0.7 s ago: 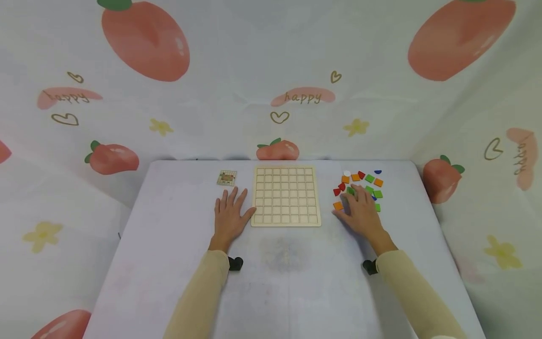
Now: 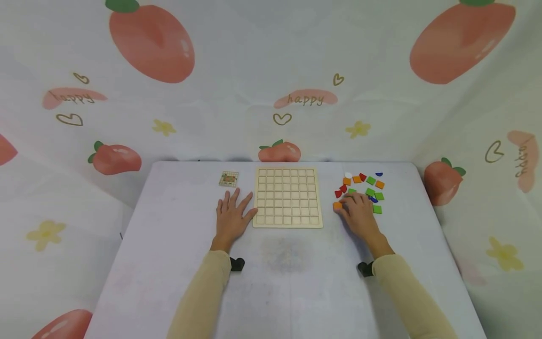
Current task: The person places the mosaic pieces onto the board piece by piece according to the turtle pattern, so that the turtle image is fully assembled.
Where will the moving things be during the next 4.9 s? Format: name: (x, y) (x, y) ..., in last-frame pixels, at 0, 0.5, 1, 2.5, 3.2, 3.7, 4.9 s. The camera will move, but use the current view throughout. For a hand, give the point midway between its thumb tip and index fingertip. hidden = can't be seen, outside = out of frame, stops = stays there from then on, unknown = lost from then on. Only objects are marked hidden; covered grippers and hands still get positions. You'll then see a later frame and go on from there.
orange square tile: (337, 205) (328, 199) (307, 194) (262, 186) stops
right hand: (337, 207) (326, 202) (305, 195) (259, 188) (258, 188) (266, 184) (322, 185)

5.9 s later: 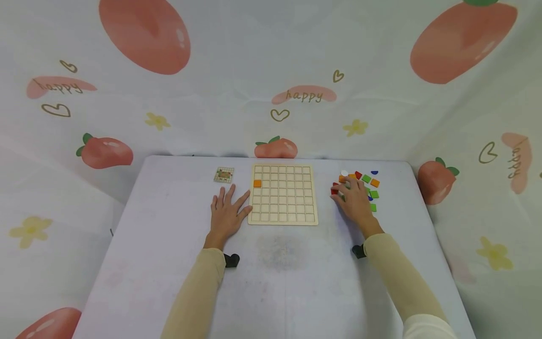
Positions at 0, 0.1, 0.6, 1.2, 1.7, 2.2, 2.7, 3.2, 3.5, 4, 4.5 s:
red quarter-circle tile: (335, 191) (334, 191) (331, 191) (328, 191) (319, 183) (304, 177) (283, 174) (268, 173) stops
right hand: (331, 193) (331, 193) (328, 194) (324, 192) (314, 183) (299, 179) (277, 177) (262, 177) (261, 177) (261, 178) (266, 178)

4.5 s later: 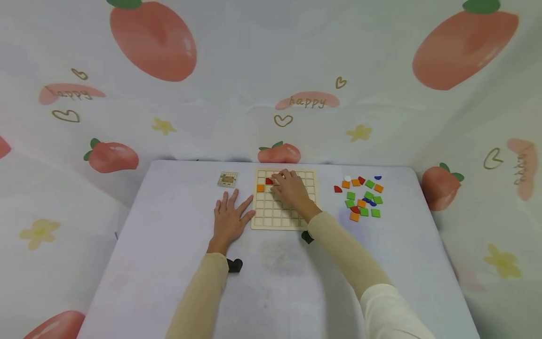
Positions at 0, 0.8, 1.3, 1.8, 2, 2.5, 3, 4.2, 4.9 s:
red quarter-circle tile: (338, 189) (338, 189) (338, 189) (338, 189) (338, 189) (337, 192) (332, 191) (308, 188) (281, 196)
right hand: (269, 182) (298, 182) (322, 185) (335, 189) (335, 191) (335, 192) (328, 193) (303, 189) (276, 198)

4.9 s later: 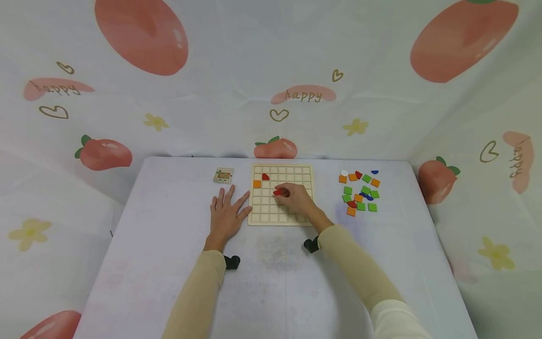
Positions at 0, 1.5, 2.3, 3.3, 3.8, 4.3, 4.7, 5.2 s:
red quarter-circle tile: (278, 192) (265, 198) stops
right hand: (273, 194) (262, 201) (279, 188) (330, 175) (341, 172) (344, 173) (346, 177) (349, 177)

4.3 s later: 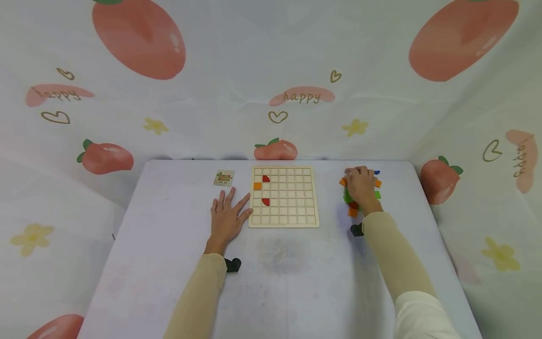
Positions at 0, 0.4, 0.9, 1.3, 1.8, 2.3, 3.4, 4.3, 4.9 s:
white round eye tile: (347, 174) (349, 176) (352, 177) (351, 176) (338, 179) (318, 181) (276, 173) (258, 175) (257, 178)
right hand: (345, 174) (347, 177) (350, 178) (349, 179) (335, 178) (312, 181) (271, 175) (252, 177) (256, 176)

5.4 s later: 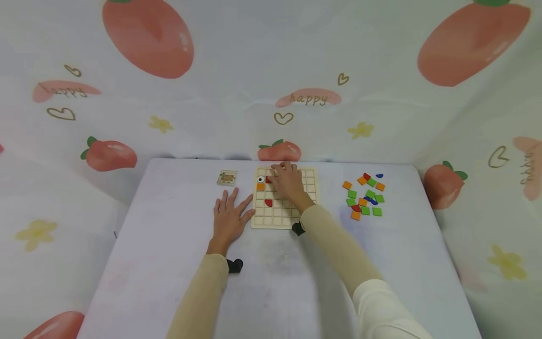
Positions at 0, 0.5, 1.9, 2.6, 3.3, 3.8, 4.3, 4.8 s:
orange square tile: (347, 185) (347, 185) (347, 185) (346, 185) (329, 180) (303, 178) (282, 182) (271, 186)
right hand: (268, 171) (280, 176) (343, 186) (347, 186) (328, 181) (301, 179) (280, 184) (269, 186)

